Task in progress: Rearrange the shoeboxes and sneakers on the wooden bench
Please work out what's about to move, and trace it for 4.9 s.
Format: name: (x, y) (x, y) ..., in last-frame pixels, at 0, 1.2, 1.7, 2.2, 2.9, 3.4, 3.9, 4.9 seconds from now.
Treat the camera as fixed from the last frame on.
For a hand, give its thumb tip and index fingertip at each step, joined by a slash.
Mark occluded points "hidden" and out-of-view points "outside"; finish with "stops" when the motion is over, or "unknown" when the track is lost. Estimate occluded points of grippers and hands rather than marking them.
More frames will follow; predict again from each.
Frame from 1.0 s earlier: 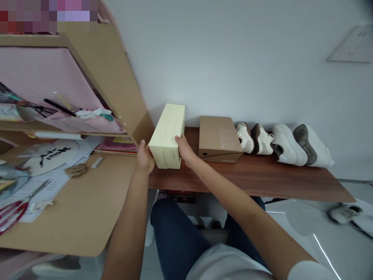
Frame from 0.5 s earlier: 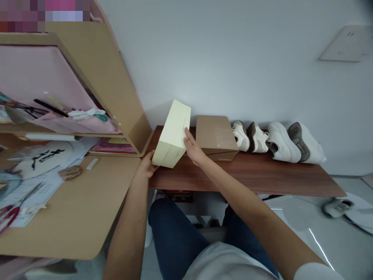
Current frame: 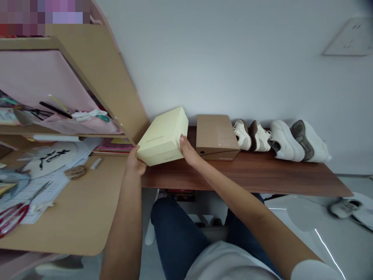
brown shoebox: (216, 137) (216, 137) (216, 137) (215, 136) (209, 130) (215, 132) (223, 132) (212, 133)
right hand: (181, 138)/(182, 134) (178, 149)/(187, 134) (226, 131)/(234, 114) (225, 140)/(230, 130) (221, 139)/(217, 135) (225, 123)/(222, 117) (227, 127)/(220, 123) (236, 137)/(228, 131)

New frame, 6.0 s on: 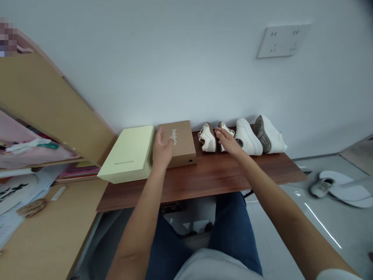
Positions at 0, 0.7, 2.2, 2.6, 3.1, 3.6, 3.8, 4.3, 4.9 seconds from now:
large white sneaker: (248, 138) (248, 138) (248, 138) (248, 138) (246, 136) (243, 136) (242, 136) (239, 136) (244, 136)
large white sneaker: (270, 135) (270, 135) (270, 135) (270, 135) (270, 134) (263, 132) (263, 135) (256, 134) (258, 132)
left hand: (173, 139)/(163, 129) (214, 151)/(208, 144) (208, 150)/(209, 144) (225, 144)/(224, 134) (249, 152)/(240, 146) unknown
right hand: (216, 133)/(213, 129) (221, 147)/(227, 139) (221, 149)/(218, 143) (229, 139)/(229, 134) (275, 140)/(278, 133) (271, 147)/(271, 140) (273, 148)/(271, 141) (269, 148)/(264, 143) (260, 138)/(256, 133)

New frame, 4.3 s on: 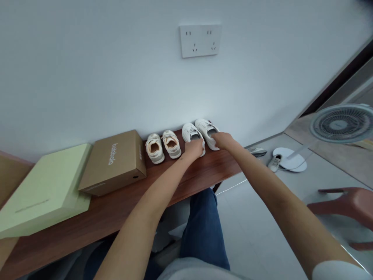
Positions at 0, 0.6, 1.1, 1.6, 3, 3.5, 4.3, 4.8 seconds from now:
large white sneaker: (193, 138) (192, 139) (193, 141) (193, 141) (193, 141) (193, 141) (193, 141) (201, 135)
large white sneaker: (208, 133) (205, 133) (209, 136) (209, 136) (209, 136) (209, 136) (209, 136) (215, 130)
left hand: (203, 150)/(202, 145) (193, 149)/(193, 142) (134, 260)/(142, 258) outside/(15, 239) (91, 179)/(72, 178) (150, 175)/(149, 160) (182, 163)/(179, 151) (199, 146)/(198, 148)
right hand: (217, 145)/(213, 141) (199, 141)/(197, 135) (161, 247)/(159, 249) (48, 224)/(70, 207) (132, 169)/(140, 161) (167, 164)/(166, 160) (206, 147)/(209, 141) (225, 136)/(226, 137)

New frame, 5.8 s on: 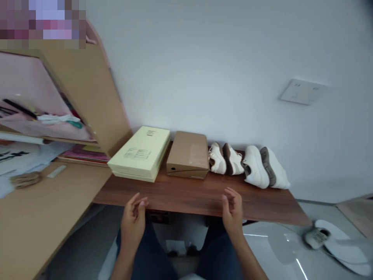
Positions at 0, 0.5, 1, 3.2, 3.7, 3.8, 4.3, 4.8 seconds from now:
left hand: (144, 202)/(140, 194) (98, 169)/(111, 167) (114, 157)/(121, 159) (114, 155)/(129, 154) unknown
right hand: (225, 199)/(224, 193) (148, 178)/(155, 166) (143, 161)/(161, 153) unknown

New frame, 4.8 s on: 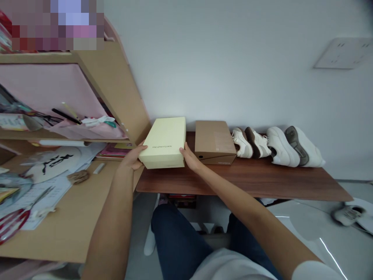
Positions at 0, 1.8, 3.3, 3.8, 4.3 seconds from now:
brown shoebox: (214, 142) (213, 141) (214, 136) (222, 136) (215, 126)
left hand: (150, 149)/(152, 141) (192, 143)/(195, 143) (201, 134)/(206, 138) (206, 147)/(208, 148) (198, 133)/(196, 130)
right hand: (180, 148)/(186, 141) (222, 145)/(225, 135) (211, 133)/(212, 123) (231, 131)/(226, 124) (238, 131)/(234, 124)

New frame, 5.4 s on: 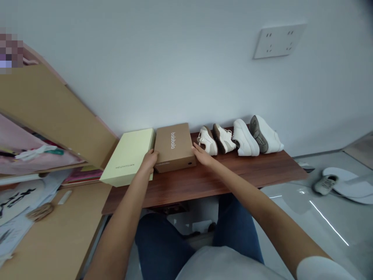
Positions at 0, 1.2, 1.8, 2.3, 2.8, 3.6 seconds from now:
left hand: (160, 153)/(159, 150) (214, 152)/(209, 148) (206, 150)/(206, 145) (209, 149)/(208, 142) (242, 153)/(236, 146) unknown
right hand: (191, 147)/(191, 142) (222, 150)/(228, 136) (222, 146)/(217, 139) (221, 146)/(217, 138) (266, 138)/(269, 130) (270, 150)/(272, 143)

